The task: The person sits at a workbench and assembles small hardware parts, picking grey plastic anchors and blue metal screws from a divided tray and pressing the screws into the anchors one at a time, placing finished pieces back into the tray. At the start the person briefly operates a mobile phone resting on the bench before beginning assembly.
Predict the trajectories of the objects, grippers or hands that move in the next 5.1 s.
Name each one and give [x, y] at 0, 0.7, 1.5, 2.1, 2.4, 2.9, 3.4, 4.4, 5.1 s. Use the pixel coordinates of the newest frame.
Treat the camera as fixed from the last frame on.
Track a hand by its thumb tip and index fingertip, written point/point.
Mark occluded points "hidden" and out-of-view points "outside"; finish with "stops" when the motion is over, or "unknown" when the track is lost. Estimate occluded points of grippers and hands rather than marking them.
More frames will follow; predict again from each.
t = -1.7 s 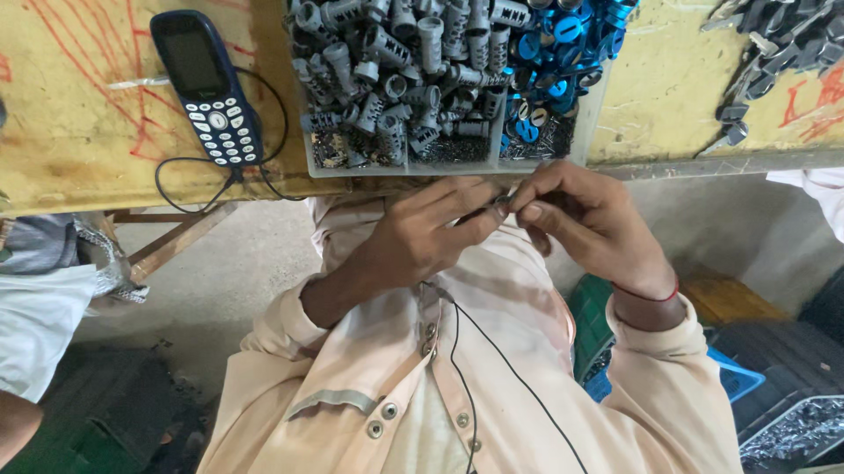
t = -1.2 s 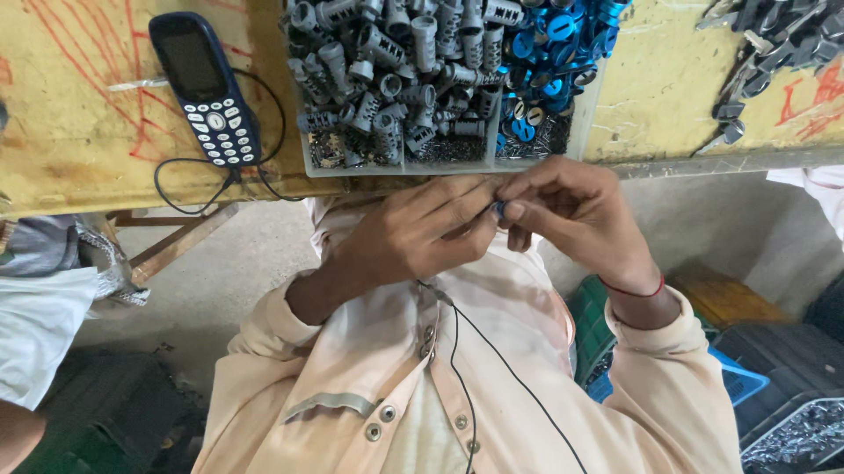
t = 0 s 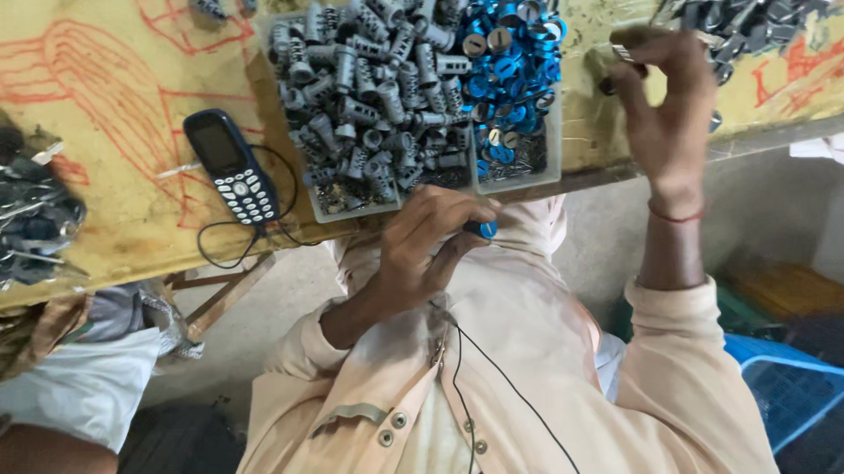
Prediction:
grey lock cylinder: [473, 228] [534, 161] [621, 66] stops
pair of black-headed keys: [620, 68] [625, 84] [630, 102] stops
tiny metal shutter piece: hidden hidden hidden hidden hidden [351, 206] [460, 210] [443, 202] [434, 207]
left hand: [486, 237]/[485, 213] [486, 232]/[480, 207] [349, 221]/[353, 209] [345, 218]/[343, 211] [346, 218]/[344, 211] [356, 228]/[347, 222] [442, 216]/[443, 202] [433, 209]/[431, 196] [430, 213]/[431, 196]
right hand: [619, 68]/[631, 70] [496, 220]/[473, 186] [476, 184]/[454, 175] [477, 184]/[459, 175] [457, 182]/[461, 174] [460, 186]/[459, 177] [473, 210]/[469, 207] [456, 199]/[450, 180] [494, 166]/[505, 157]

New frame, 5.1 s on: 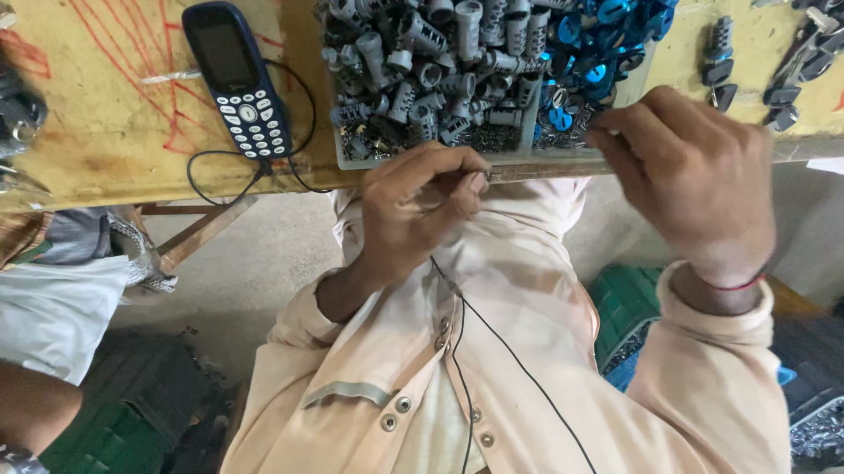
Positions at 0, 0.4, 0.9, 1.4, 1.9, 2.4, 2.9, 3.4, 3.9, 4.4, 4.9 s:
tiny metal shutter piece: [487, 175] [500, 184] [514, 190] [523, 199] [534, 204] [541, 205] [536, 184] [529, 184] [504, 213] [495, 203] [503, 206]
left hand: [482, 181]/[485, 162] [494, 187]/[497, 171] [507, 195]/[507, 185] [517, 200]/[517, 191] [526, 204]/[529, 196] [534, 205]/[535, 197] [523, 186]/[533, 175] [514, 192]/[521, 175] [494, 214]/[502, 209] [482, 205]/[489, 200] [495, 215]/[488, 211]
right hand: [568, 137]/[581, 129] [605, 140]/[613, 130] [632, 124]/[638, 121] [632, 131]/[639, 128] [633, 126]/[635, 137] [639, 132]/[640, 138] [541, 184]/[561, 178] [538, 188]/[551, 181] [525, 169]/[529, 156] [514, 204]/[525, 181] [524, 199]/[521, 178]

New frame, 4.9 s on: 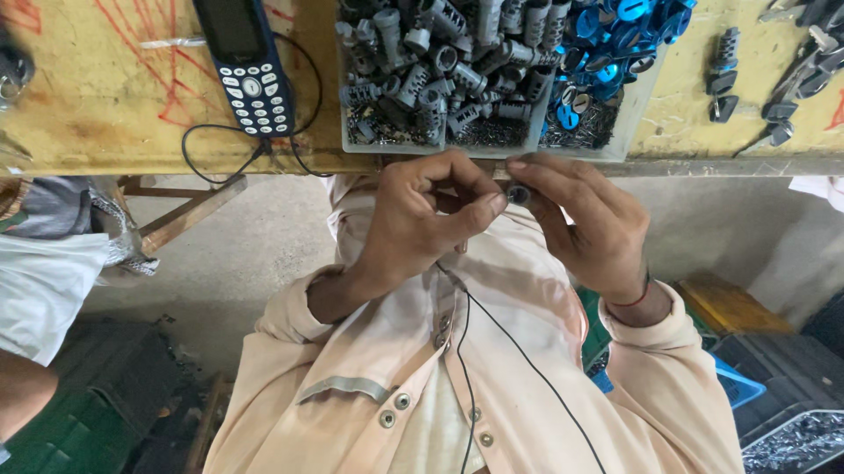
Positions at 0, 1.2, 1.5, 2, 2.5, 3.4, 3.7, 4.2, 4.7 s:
grey lock cylinder: [728, 46] [728, 46] [728, 46] [728, 46] [728, 46] [728, 46] [728, 46] [728, 46] [776, 107]
grey lock cylinder: [518, 195] [511, 201] [522, 200] [519, 206] [519, 211] [527, 192] [530, 198] [528, 229] [536, 205]
blue metal cap: hidden hidden hidden hidden hidden [540, 190] [541, 200] [545, 203] [551, 206]
pair of black-headed keys: [721, 95] [721, 95] [721, 95] [721, 95] [721, 95] [721, 95] [721, 95] [721, 95] [764, 138]
left hand: [495, 205]/[488, 202] [514, 215]/[512, 197] [505, 227]/[518, 211] [508, 231]/[511, 217] [499, 232]/[516, 215] [516, 209]/[510, 204] [515, 208]/[510, 210] [528, 236]/[541, 204] [542, 214]/[555, 183]
right hand: [525, 192]/[524, 170] [529, 214]/[542, 177] [543, 216]/[552, 185] [551, 219]/[539, 196] [606, 165]/[608, 155] [556, 203]/[554, 176] [553, 203]/[551, 186] [566, 215]/[568, 169] [734, 143]/[769, 131]

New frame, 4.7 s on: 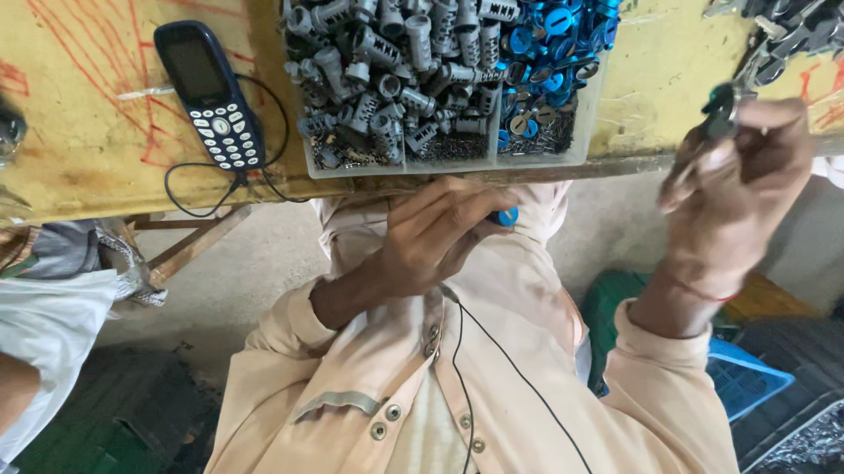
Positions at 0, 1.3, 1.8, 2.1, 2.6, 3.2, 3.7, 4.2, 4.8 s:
tiny metal shutter piece: hidden hidden hidden hidden [453, 171] [476, 168] [470, 161] [469, 167] [466, 180]
left hand: [504, 224]/[506, 194] [337, 183]/[341, 176] [330, 182]/[330, 175] [331, 180]/[334, 170] [431, 185]/[433, 159] [458, 169]/[463, 150] [458, 172]/[460, 146] [457, 175]/[458, 162] [455, 184]/[455, 169]
right hand: [684, 139]/[719, 124] [494, 168]/[484, 152] [499, 166]/[486, 150] [471, 163]/[474, 151] [495, 166]/[497, 161] [495, 165]/[490, 162] [487, 167]/[483, 165] [483, 162]/[488, 128] [479, 168]/[481, 139]

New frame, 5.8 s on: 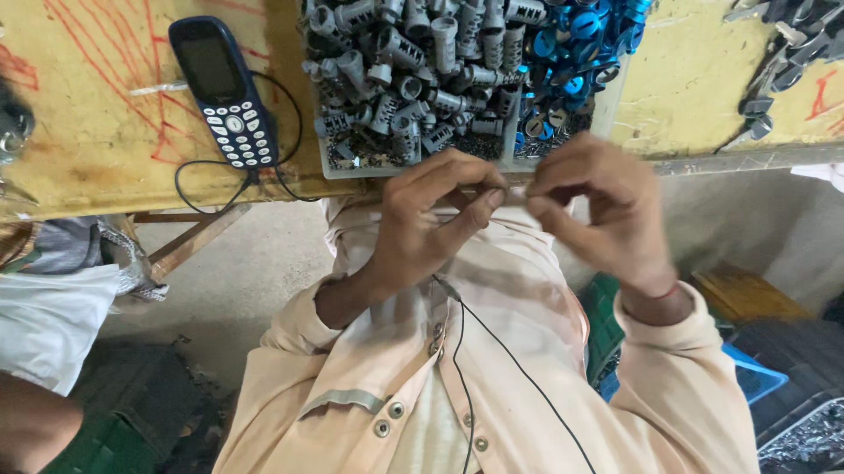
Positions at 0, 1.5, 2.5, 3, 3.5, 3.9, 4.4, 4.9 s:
grey lock cylinder: hidden hidden [496, 210] [494, 219] [490, 210] [497, 220] [514, 212] [513, 231]
tiny metal shutter piece: [505, 194] [481, 222] [483, 215] hidden hidden hidden hidden hidden
left hand: [495, 199]/[499, 184] [473, 229]/[476, 222] [472, 224]/[470, 219] [478, 224]/[470, 222] [483, 213]/[471, 208] [492, 234]/[492, 216] [494, 237]/[507, 221] [516, 239]/[525, 208]
right hand: [526, 189]/[534, 177] [490, 166]/[497, 148] [505, 212]/[496, 190] [507, 217]/[487, 201] [509, 214]/[493, 193] [587, 134]/[590, 116] [545, 215]/[539, 199] [523, 215]/[540, 181]

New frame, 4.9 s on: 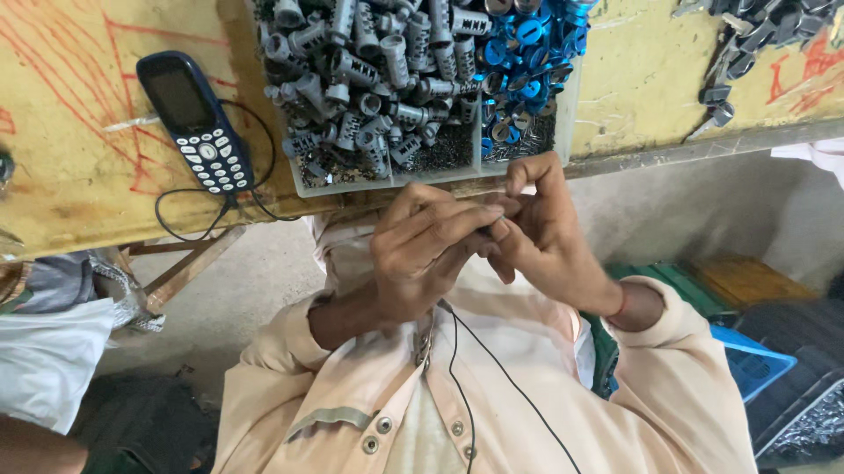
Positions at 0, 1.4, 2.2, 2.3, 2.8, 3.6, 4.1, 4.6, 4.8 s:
grey lock cylinder: [485, 233] hidden [674, 33] stops
pair of black-headed keys: hidden [502, 223] [652, 82] stops
left hand: [490, 240]/[493, 209] [475, 238]/[485, 215] [339, 196]/[338, 180] [335, 198]/[346, 172] [329, 188]/[327, 186] [336, 205]/[322, 195] [323, 191]/[322, 187] [321, 194]/[323, 186] [317, 205]/[328, 188]
right hand: [494, 217]/[507, 182] [517, 225]/[503, 178] [615, 114]/[616, 83] [550, 147]/[540, 135] [477, 159]/[480, 151] [473, 167]/[473, 148] [458, 160]/[462, 147] [461, 169]/[463, 159] [465, 153]/[475, 145]

